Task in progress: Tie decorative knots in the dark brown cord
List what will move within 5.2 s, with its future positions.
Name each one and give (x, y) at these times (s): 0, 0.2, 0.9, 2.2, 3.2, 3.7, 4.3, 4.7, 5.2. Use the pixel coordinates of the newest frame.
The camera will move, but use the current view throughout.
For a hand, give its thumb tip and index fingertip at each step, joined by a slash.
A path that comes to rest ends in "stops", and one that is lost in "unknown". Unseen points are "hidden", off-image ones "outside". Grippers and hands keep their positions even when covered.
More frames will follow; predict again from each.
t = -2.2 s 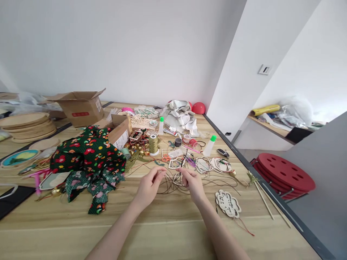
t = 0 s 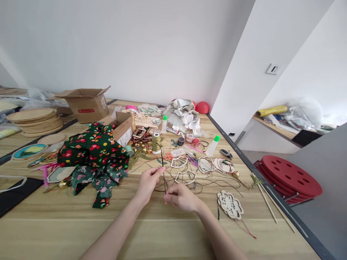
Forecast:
dark brown knotted cord: (163, 171) (163, 170) (168, 172) (176, 174) (168, 172) (169, 172) (166, 172) (169, 173) (170, 172)
left hand: (167, 169)/(166, 172) (165, 168)/(165, 173) (171, 173)/(170, 178) (175, 179)/(176, 187) (172, 173)/(172, 176) (171, 173)/(172, 176) (169, 171)/(166, 174) (170, 172)/(169, 174) (173, 171)/(171, 175)
right hand: (165, 197)/(166, 207) (165, 201)/(169, 211) (173, 179)/(171, 178) (174, 172)/(167, 176) (172, 176)/(166, 176) (171, 176)/(167, 179) (173, 178)/(170, 182) (171, 178)/(167, 180) (172, 180)/(167, 179)

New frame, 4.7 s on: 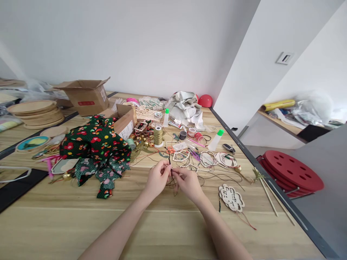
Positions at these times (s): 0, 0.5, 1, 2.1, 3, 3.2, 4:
dark brown knotted cord: (171, 166) (172, 165) (171, 164) (171, 166) (173, 171) (173, 171) (178, 170)
left hand: (172, 166)/(171, 168) (175, 165)/(173, 168) (175, 163)/(172, 166) (173, 163)/(172, 165) (164, 160)/(162, 171) (165, 160)/(160, 172) (175, 167)/(174, 173)
right hand: (173, 171)/(169, 173) (174, 173)/(169, 172) (174, 173)/(171, 170) (172, 171)/(171, 172) (186, 162)/(186, 170) (183, 165)/(186, 173) (186, 166)/(188, 176)

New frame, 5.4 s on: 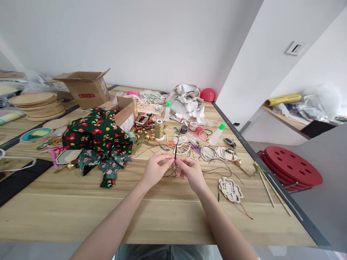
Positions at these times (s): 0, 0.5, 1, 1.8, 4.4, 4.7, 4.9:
dark brown knotted cord: (175, 158) (175, 158) (175, 159) (175, 160) (168, 112) (174, 112) (180, 113)
left hand: (173, 160)/(175, 160) (173, 160)/(175, 162) (173, 162)/(175, 162) (173, 163)/(175, 163) (169, 113)/(169, 114) (175, 114)/(175, 116) (181, 116)/(182, 119)

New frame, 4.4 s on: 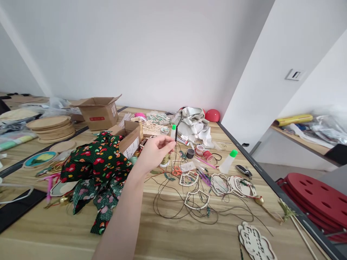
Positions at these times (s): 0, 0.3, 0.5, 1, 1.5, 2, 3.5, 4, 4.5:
dark brown knotted cord: (176, 142) (182, 144) (189, 146) (189, 148) (188, 148) (189, 147) (182, 146) (183, 146) (186, 145)
left hand: (176, 143)/(176, 144) (184, 147)/(184, 148) (191, 150)/(191, 152) (189, 148)/(188, 160) (190, 150)/(191, 156) (192, 152)/(193, 155) (187, 148)/(183, 153) (186, 150)/(183, 154) (189, 148)/(187, 152)

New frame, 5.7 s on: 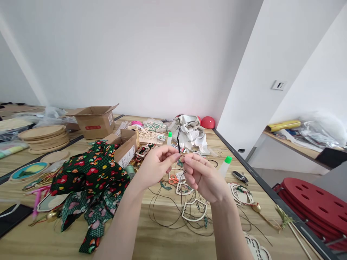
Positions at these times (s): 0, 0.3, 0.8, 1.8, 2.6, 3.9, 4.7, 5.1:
dark brown knotted cord: (179, 152) (176, 151) (179, 152) (183, 151) (187, 150) (191, 150) (197, 149) (206, 147)
left hand: (181, 155)/(180, 157) (179, 153)/(177, 154) (182, 153)/(182, 156) (181, 153)/(179, 151) (179, 157)/(181, 157) (185, 157)/(184, 156) (142, 140)/(140, 154) (93, 137)/(108, 148)
right hand: (187, 158)/(186, 163) (179, 170)/(177, 174) (181, 158)/(178, 157) (182, 160)/(178, 158) (188, 150)/(184, 154) (190, 149)/(188, 154) (195, 149)/(193, 155) (205, 147)/(203, 153)

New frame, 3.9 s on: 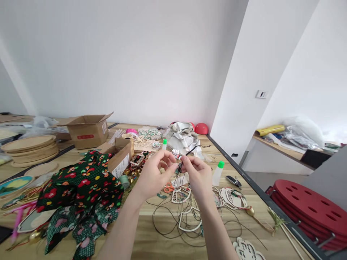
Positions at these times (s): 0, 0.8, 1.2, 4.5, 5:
dark brown knotted cord: (183, 157) (188, 156) (199, 154) (163, 153) (169, 158)
left hand: (178, 164)/(177, 163) (136, 150)/(135, 163) (88, 148)/(102, 158) (168, 154)/(172, 157) (174, 157)/(177, 159)
right hand: (183, 156)/(181, 161) (187, 156)/(186, 161) (197, 154)/(195, 159) (197, 185)/(193, 169) (175, 166)/(171, 169)

